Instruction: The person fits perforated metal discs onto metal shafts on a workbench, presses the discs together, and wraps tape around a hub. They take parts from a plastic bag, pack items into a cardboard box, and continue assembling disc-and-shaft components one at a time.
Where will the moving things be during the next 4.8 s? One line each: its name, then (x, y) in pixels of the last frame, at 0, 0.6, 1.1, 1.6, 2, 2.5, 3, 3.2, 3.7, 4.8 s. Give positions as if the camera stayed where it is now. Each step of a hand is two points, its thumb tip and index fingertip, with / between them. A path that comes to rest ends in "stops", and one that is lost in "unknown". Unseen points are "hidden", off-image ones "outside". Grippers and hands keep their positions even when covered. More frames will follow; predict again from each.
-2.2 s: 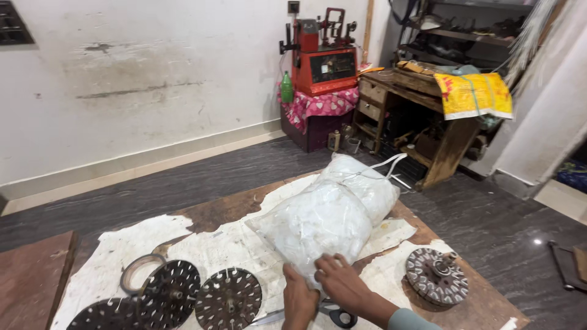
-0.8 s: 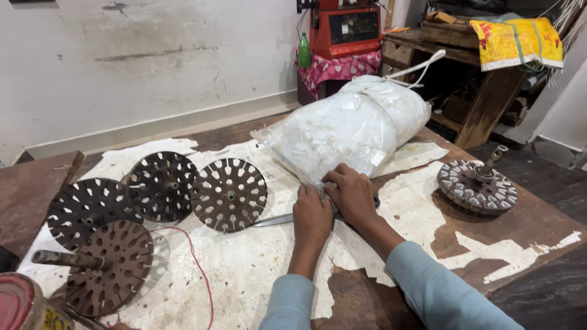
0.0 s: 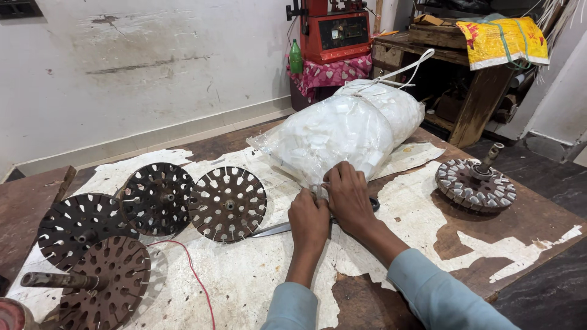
small white plastic insulation piece: hidden hidden hidden (325, 178) (313, 175) (312, 178) (318, 179) (320, 181) (318, 182) (310, 182)
left hand: (321, 198)/(315, 200) (314, 190)/(309, 192) (308, 201)/(305, 198) (306, 197)/(305, 192) (304, 176)/(311, 173) (311, 180)/(313, 179) (315, 180)/(317, 176) (316, 182)/(316, 179) (312, 184)/(311, 181) (310, 185)/(308, 181)
right hand: (325, 185)/(329, 179) (325, 178)/(329, 174) (321, 182)/(327, 179) (323, 178)/(326, 176) (317, 174)/(316, 172) (316, 177)/(314, 174) (321, 173)/(321, 171) (324, 173)/(323, 172) (326, 175)/(319, 174) (318, 181)/(315, 176)

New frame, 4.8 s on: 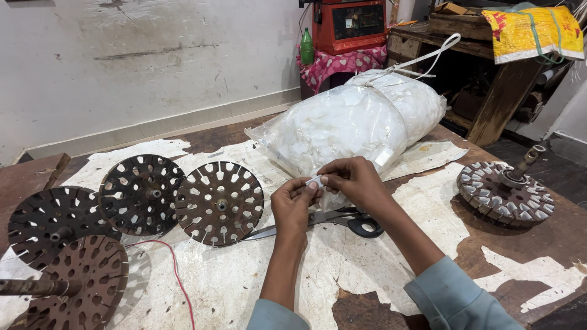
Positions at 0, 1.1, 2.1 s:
left hand: (315, 184)/(313, 179) (307, 173)/(310, 174) (305, 175)/(304, 176)
right hand: (324, 181)/(321, 175) (324, 174)/(320, 171) (337, 180)/(336, 175)

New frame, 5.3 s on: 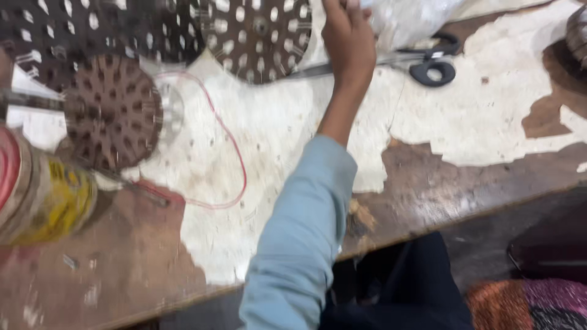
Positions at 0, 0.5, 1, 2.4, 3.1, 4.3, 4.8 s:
brown perforated metal disc with shaft: (259, 29) (259, 29) (259, 29) (277, 27) (277, 0) (284, 3) (285, 4)
small white plastic insulation piece: hidden (363, 6) outside outside outside outside outside
left hand: outside/(357, 4) (355, 1)/(355, 7) outside outside outside outside outside

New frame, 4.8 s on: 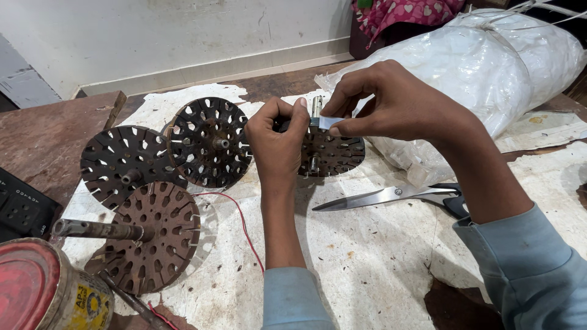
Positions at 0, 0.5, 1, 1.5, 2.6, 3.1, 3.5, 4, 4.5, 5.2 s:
brown perforated metal disc with shaft: (318, 148) (317, 147) (317, 148) (317, 148) (300, 148) (301, 145) stops
small white plastic insulation piece: (330, 123) (329, 122) (329, 124) (329, 122) (329, 85) (304, 106) (307, 103) (300, 95) (314, 96) (304, 90)
left hand: (303, 101)/(302, 124) (300, 101)/(299, 124) (299, 104)/(297, 127) (300, 102)/(299, 125) (277, 108)/(273, 103) (284, 92)/(291, 109) (299, 104)/(298, 106) (297, 97)/(289, 78) (308, 99)/(310, 89) (298, 97)/(300, 91)
right hand: (334, 131)/(329, 116) (332, 131)/(326, 115) (332, 132)/(325, 116) (333, 130)/(326, 113) (334, 89)/(331, 84) (314, 109)/(312, 102) (317, 107)/(308, 91) (311, 106)/(313, 85) (322, 98)/(326, 94) (309, 102)/(302, 93)

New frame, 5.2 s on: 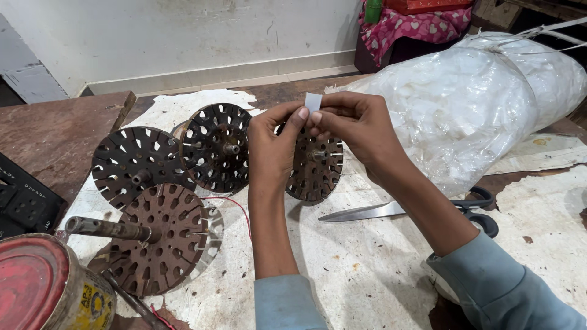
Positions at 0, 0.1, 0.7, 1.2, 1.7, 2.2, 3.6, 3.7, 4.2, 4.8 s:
brown perforated metal disc with shaft: (313, 159) (313, 159) (313, 159) (313, 159) (313, 159) (313, 159) (322, 154) stops
small white plastic insulation piece: (313, 103) (318, 101) (314, 111) (300, 117) (300, 123) (313, 115) (319, 126) (319, 126) (323, 126) (324, 127)
left hand: (307, 109)/(309, 103) (310, 111)/(312, 104) (308, 114)/(312, 108) (294, 113)/(296, 108) (291, 118)/(291, 122) (285, 98)/(280, 99) (294, 104)/(300, 142) (296, 105)/(303, 140) (299, 104)/(306, 139) (301, 106)/(310, 137)
right hand: (318, 114)/(311, 106) (320, 111)/(315, 103) (323, 112)/(315, 104) (308, 126)/(304, 109) (304, 134)/(303, 118) (320, 117)/(319, 114) (323, 128)/(322, 122) (329, 126)/(328, 123) (330, 126)/(330, 127) (329, 129)/(334, 125)

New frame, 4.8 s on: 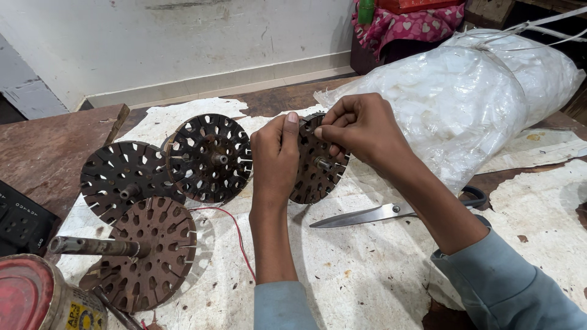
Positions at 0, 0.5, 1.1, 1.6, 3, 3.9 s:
brown perforated metal disc with shaft: (316, 159) (317, 161) (317, 159) (314, 159) (317, 159) (302, 170)
left hand: (291, 111)/(303, 142) (291, 110)/(295, 133) (321, 141)/(305, 125) (310, 133)/(297, 125) (319, 139)/(301, 117) (276, 115)/(296, 115)
right hand: (321, 133)/(326, 129) (316, 151)/(324, 127) (322, 138)/(313, 117) (316, 135)/(315, 112) (332, 138)/(325, 114) (322, 148)/(307, 122)

